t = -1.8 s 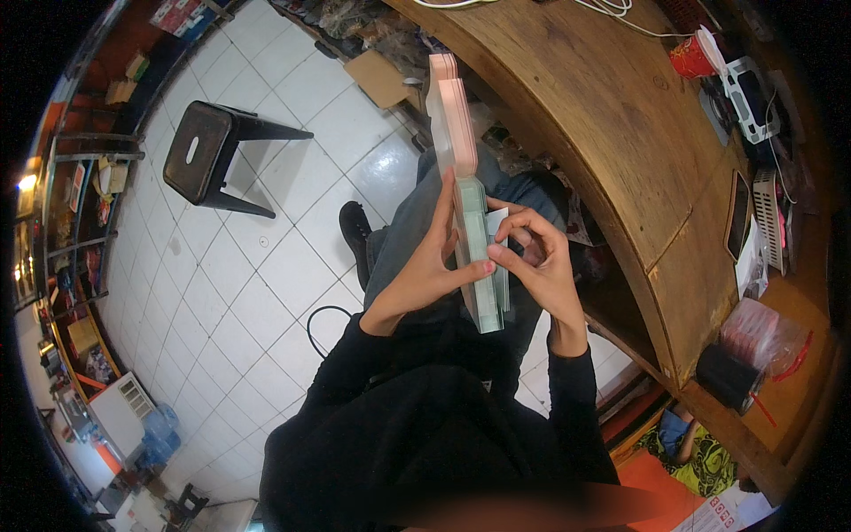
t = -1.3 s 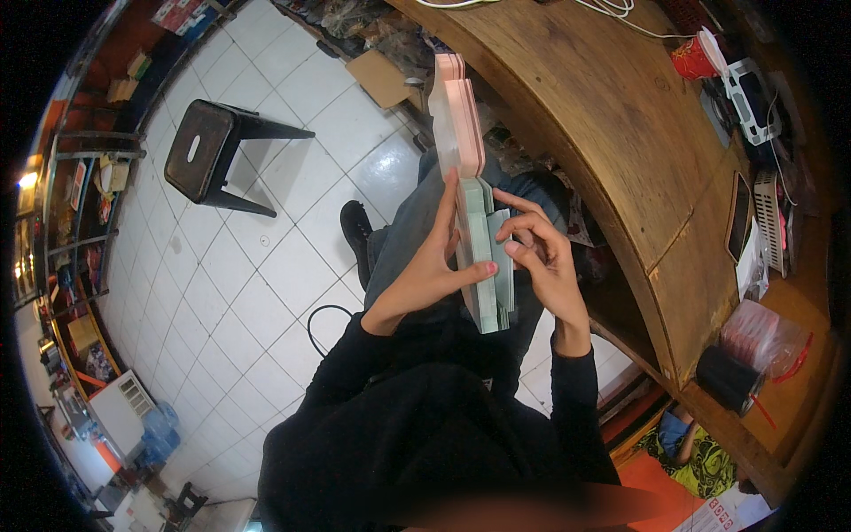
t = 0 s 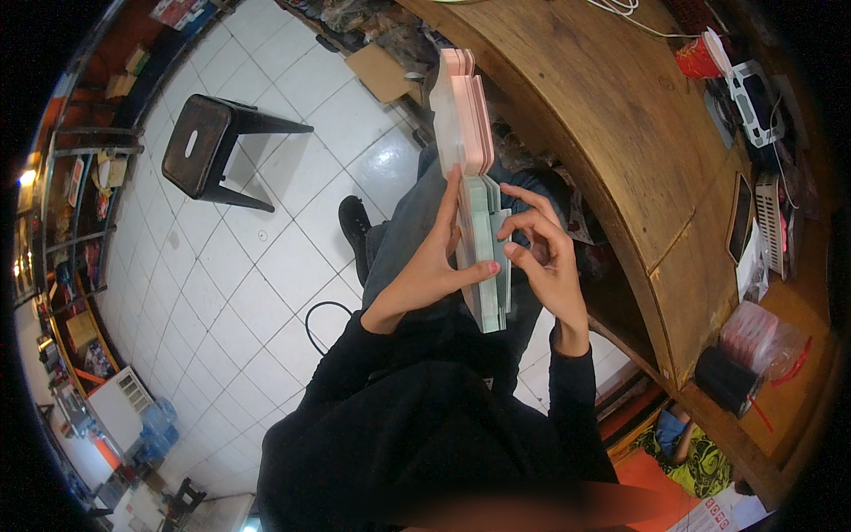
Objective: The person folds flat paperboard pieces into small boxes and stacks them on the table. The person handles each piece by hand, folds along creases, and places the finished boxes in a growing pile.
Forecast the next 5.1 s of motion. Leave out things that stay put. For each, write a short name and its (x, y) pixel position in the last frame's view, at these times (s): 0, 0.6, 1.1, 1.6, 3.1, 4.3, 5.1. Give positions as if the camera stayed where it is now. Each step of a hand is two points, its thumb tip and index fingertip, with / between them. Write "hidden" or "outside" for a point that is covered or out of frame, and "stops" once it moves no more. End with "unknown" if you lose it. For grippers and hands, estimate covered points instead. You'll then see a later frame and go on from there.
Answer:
thick stack of flat printed box blanks: (475, 189) (474, 191) (473, 189) (472, 192) (445, 196) (463, 194) (465, 195)
batch of white-backed flat box blanks: hidden hidden hidden hidden (679, 225) (705, 233) (705, 233)
right hand: (503, 247)/(503, 236) (495, 251)/(498, 234) (495, 253)/(498, 236) (495, 251)/(497, 237) (698, 304)/(710, 292) (482, 252)/(479, 219) (498, 244)/(498, 239)

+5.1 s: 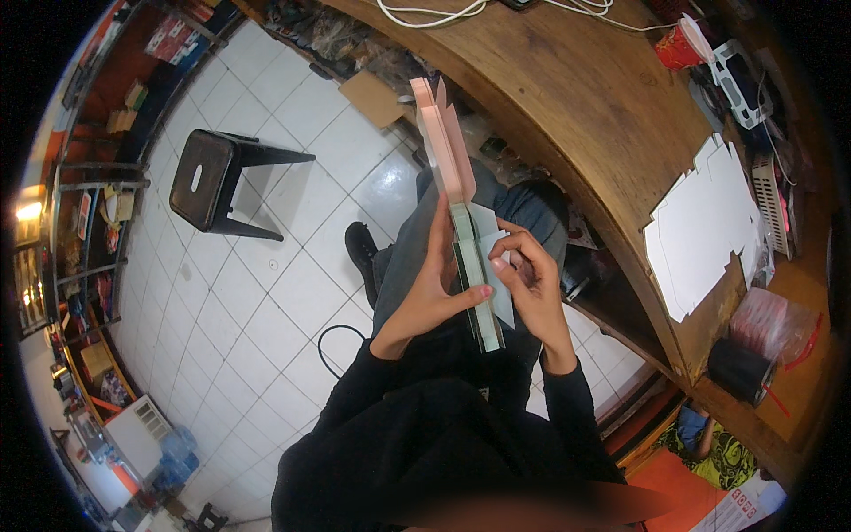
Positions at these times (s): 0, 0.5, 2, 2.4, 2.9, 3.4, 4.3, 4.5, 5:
right hand: (496, 260)/(496, 255) (482, 271)/(492, 262) (488, 270)/(491, 260) (488, 270)/(493, 260) (491, 271)/(495, 260) (495, 268)/(490, 260) (484, 268)/(489, 259) stops

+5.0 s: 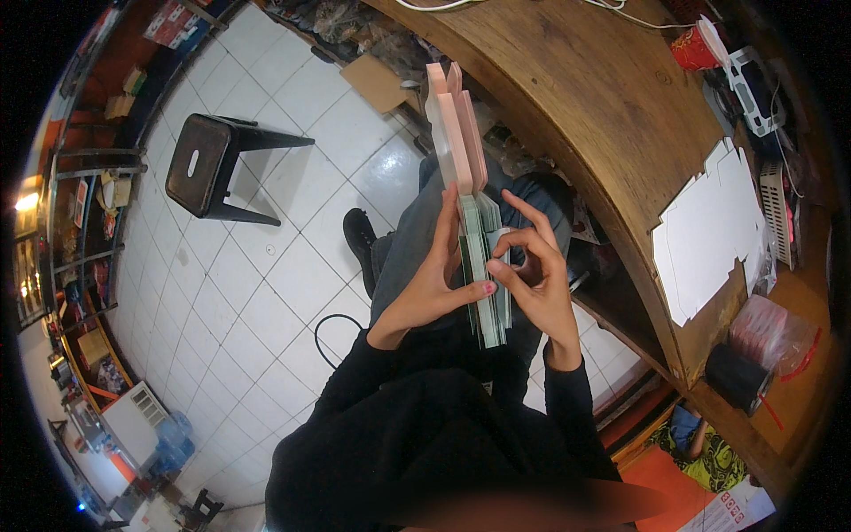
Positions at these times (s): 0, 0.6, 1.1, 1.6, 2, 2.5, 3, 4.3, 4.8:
thick stack of flat printed box blanks: (467, 205) (466, 205) (468, 205) (469, 206) (461, 210) (448, 204) (443, 207) (465, 219) (466, 212)
orange, green and yellow box blanks: hidden hidden hidden hidden (500, 208) (533, 204) (721, 73) (652, 73) (652, 73)
right hand: (491, 264)/(496, 253) (492, 261)/(494, 254) (493, 263)/(496, 253) (496, 264)/(499, 252) (515, 254)/(517, 245) (560, 277)/(550, 270) (718, 189)/(724, 173) (480, 276)/(480, 222) (483, 269)/(481, 217)

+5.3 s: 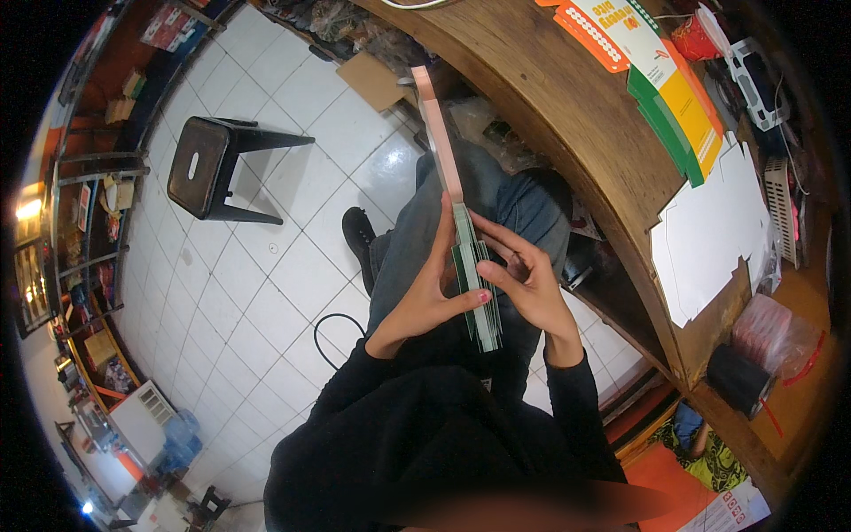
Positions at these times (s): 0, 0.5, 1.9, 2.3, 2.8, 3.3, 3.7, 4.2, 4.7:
thick stack of flat printed box blanks: (459, 213) (461, 208) (381, 69) (379, 64) (376, 59) (379, 56) stops
orange, green and yellow box blanks: (652, 65) (652, 65) (652, 65) (652, 65) (652, 65) (652, 65) (641, 62) (657, 81) (717, 64)
batch of white-backed flat box blanks: hidden hidden (671, 128) (644, 100) (756, 148) (786, 311) (808, 322) stops
left hand: (488, 298)/(443, 199) (490, 296)/(441, 195) (373, 79)/(375, 72) (405, 76)/(405, 77) (407, 92)/(396, 88) (413, 68)/(418, 52) (599, 98)/(602, 88) (600, 100)/(601, 94) (673, 187)/(648, 83)
right hand: (478, 270)/(475, 218) (480, 265)/(474, 217) (689, 235)/(699, 222) (670, 206)/(663, 195) (695, 234)/(693, 220) (740, 291)/(760, 280) (676, 100)/(689, 85) (684, 107)/(691, 102) (691, 218)/(706, 195)

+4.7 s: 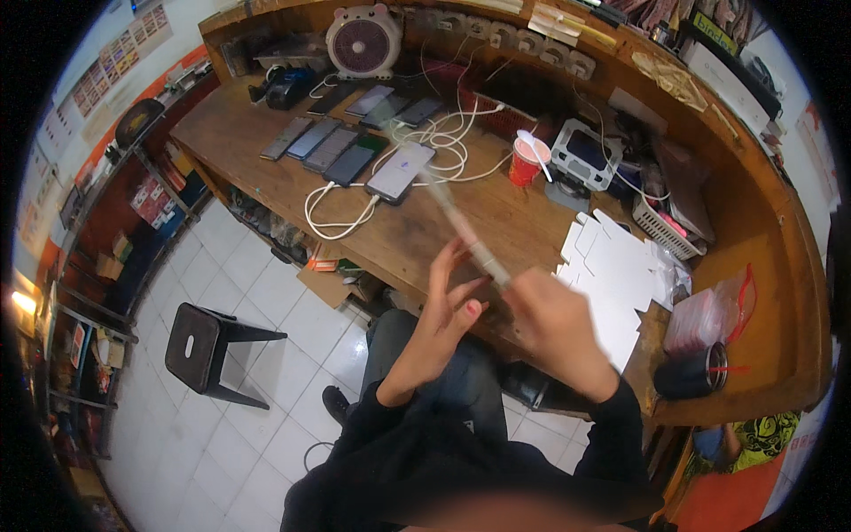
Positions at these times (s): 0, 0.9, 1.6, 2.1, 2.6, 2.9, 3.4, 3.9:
orange, green and yellow box blanks: (459, 223) (484, 209) (439, 221) (444, 219) (455, 213) (454, 215) (455, 190) (495, 207)
left hand: (475, 299)/(453, 248) (422, 241)/(413, 221) (409, 262)/(403, 253) (401, 224)/(386, 213) (451, 230)/(446, 193) (410, 215)/(406, 191) (432, 210)/(442, 201) (443, 237)/(447, 219)
right hand: (511, 306)/(513, 288) (511, 254)/(523, 229) (476, 278)/(482, 243) (448, 269)/(451, 266) (464, 243)/(460, 228) (432, 265)/(448, 250) (551, 239)/(537, 220) (515, 242)/(520, 231)

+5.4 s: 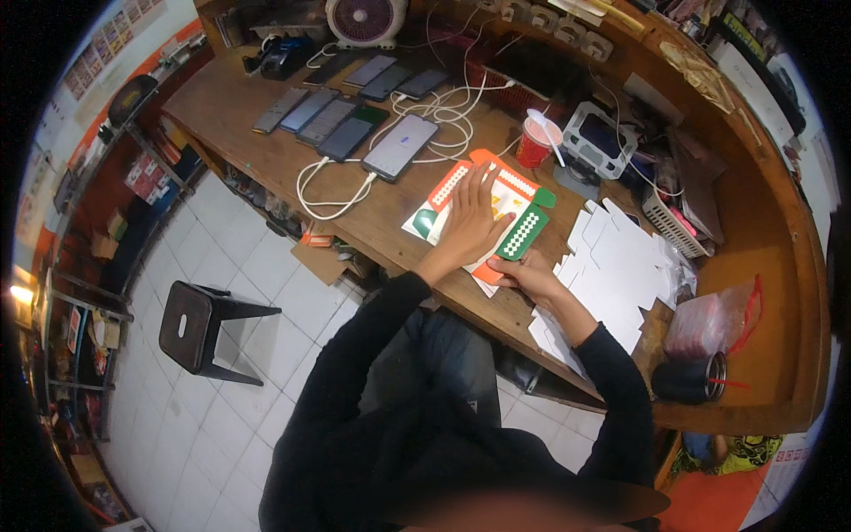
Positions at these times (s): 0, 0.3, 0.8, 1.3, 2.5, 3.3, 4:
orange, green and yellow box blanks: (489, 219) (431, 251) (412, 254) (410, 250) (408, 266) (465, 257) (465, 247)
left hand: (509, 221)/(486, 169) (466, 291)/(442, 264) (409, 284)/(405, 273) (414, 284)/(410, 268) (354, 328)/(380, 286) (386, 290)/(402, 286) (399, 299)/(407, 295)
right hand: (490, 261)/(487, 256) (462, 296)/(458, 284) (488, 297)/(483, 282) (457, 271)/(453, 261) (404, 288)/(403, 285) (438, 311)/(421, 290) (412, 270)/(412, 249)

